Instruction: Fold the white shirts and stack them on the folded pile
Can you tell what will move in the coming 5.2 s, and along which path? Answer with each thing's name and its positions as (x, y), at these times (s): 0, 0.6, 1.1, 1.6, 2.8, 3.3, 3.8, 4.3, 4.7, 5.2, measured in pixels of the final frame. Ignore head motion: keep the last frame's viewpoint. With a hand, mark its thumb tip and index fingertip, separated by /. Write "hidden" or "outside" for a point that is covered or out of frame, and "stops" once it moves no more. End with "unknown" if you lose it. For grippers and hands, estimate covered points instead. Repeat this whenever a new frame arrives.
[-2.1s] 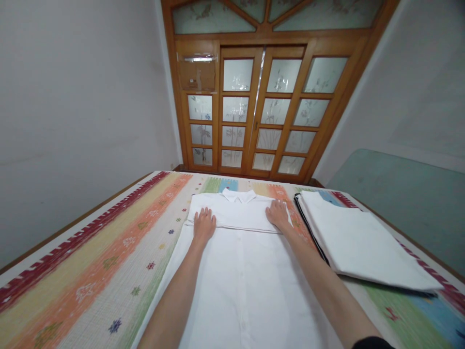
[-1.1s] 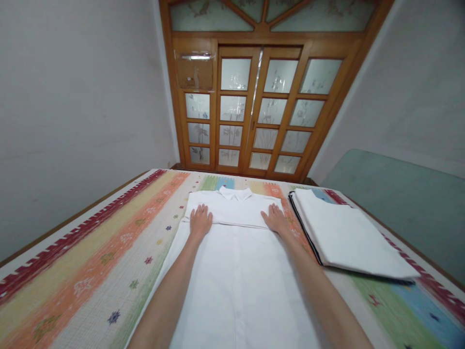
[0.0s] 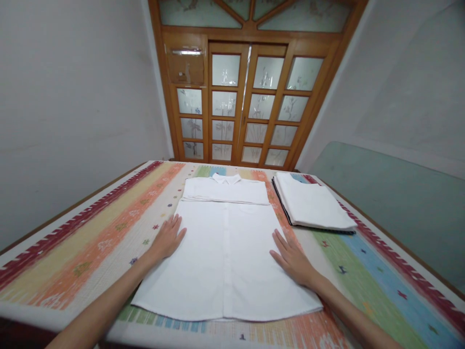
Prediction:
white collared shirt: (227, 233) (227, 233) (226, 232) (227, 238) (226, 243) (225, 243) (225, 228) (226, 220) stops
left hand: (183, 231)/(181, 220) (172, 222)/(166, 216) (173, 216)/(171, 208) (170, 227)/(170, 224) (170, 215)/(165, 217) (168, 229)/(161, 218) (165, 209)/(164, 203) (176, 208)/(173, 199) (178, 199)/(176, 196) (168, 225)/(166, 224)
right hand: (272, 253)/(272, 235) (285, 240)/(288, 228) (285, 232)/(279, 222) (281, 236)/(279, 233) (276, 227)/(280, 223) (283, 244)/(279, 232) (285, 225)/(283, 223) (271, 217)/(269, 211) (269, 205)/(269, 203) (280, 235)/(278, 222)

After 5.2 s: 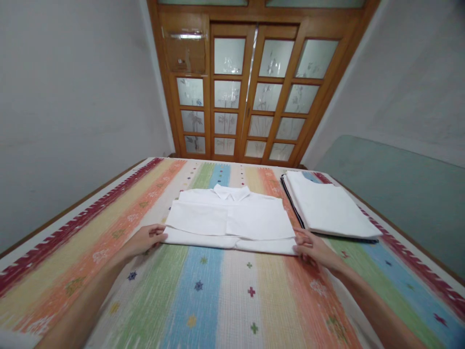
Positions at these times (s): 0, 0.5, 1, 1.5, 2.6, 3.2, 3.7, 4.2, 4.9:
white collared shirt: (230, 221) (231, 219) (231, 230) (232, 231) (232, 228) (232, 230) (230, 229) stops
left hand: (169, 235)/(167, 232) (165, 236)/(161, 238) (160, 260)/(150, 264) (160, 232)/(169, 230) (178, 209)/(175, 205) (179, 206)/(180, 202) (220, 226)/(220, 217) (240, 260)/(245, 238) (193, 216)/(191, 202)
right hand: (295, 246)/(292, 229) (297, 245)/(299, 230) (303, 265)/(297, 249) (302, 244)/(294, 240) (286, 222)/(286, 211) (291, 226)/(287, 222) (251, 212)/(247, 204) (226, 202)/(226, 195) (251, 210)/(255, 193)

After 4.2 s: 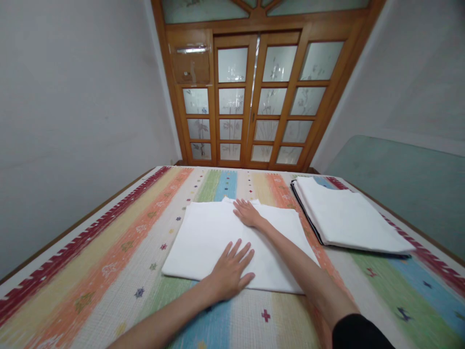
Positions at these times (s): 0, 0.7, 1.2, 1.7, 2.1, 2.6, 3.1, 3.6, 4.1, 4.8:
white collared shirt: (238, 242) (236, 241) (229, 236) (229, 239) (234, 241) (237, 239) (234, 254) stops
left hand: (251, 277)/(256, 253) (200, 227)/(198, 212) (203, 219)/(198, 209) (200, 218)/(199, 208) (200, 212)/(199, 210) (191, 205)/(187, 208) (206, 217)/(199, 218) (211, 236)/(210, 225) (215, 296)/(216, 256) (215, 298)/(211, 267)
right hand: (234, 211)/(233, 204) (260, 220)/(264, 202) (256, 223)/(255, 213) (264, 222)/(259, 209) (267, 215)/(268, 208) (289, 209)/(290, 207) (266, 218)/(269, 219) (264, 228)/(260, 219) (253, 303)/(242, 271) (262, 290)/(251, 285)

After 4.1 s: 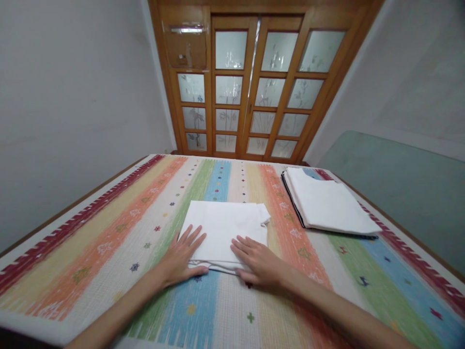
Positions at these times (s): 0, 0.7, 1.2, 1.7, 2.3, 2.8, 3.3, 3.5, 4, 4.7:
white collared shirt: (224, 233) (225, 235) (224, 237) (224, 237) (224, 237) (225, 237) (242, 249) (242, 250) (245, 256) (259, 251)
left hand: (205, 268)/(207, 236) (205, 270)/(202, 245) (204, 270)/(215, 252) (238, 257)/(243, 241) (240, 228)/(245, 221) (222, 210)/(219, 208) (217, 241)/(207, 242) (218, 236)/(212, 234) (224, 235)/(222, 232) (233, 233)/(233, 218)
right hand: (238, 273)/(230, 248) (246, 263)/(237, 259) (252, 295)/(238, 280) (258, 227)/(254, 223) (253, 252)/(251, 228) (256, 272)/(240, 260) (280, 242)/(279, 236) (277, 241)/(278, 238) (269, 246)/(268, 237) (278, 239)/(273, 227)

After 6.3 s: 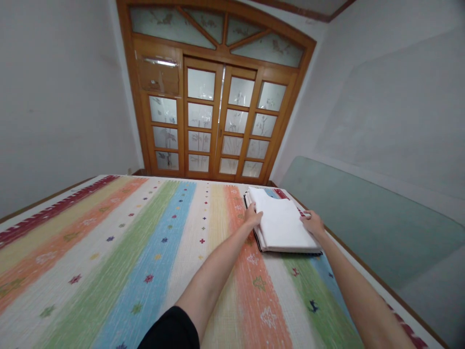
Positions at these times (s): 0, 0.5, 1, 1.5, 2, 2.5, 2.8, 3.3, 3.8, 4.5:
right hand: (301, 217)/(302, 213) (283, 218)/(284, 212) (242, 222)/(243, 206) (201, 273)/(200, 252) stops

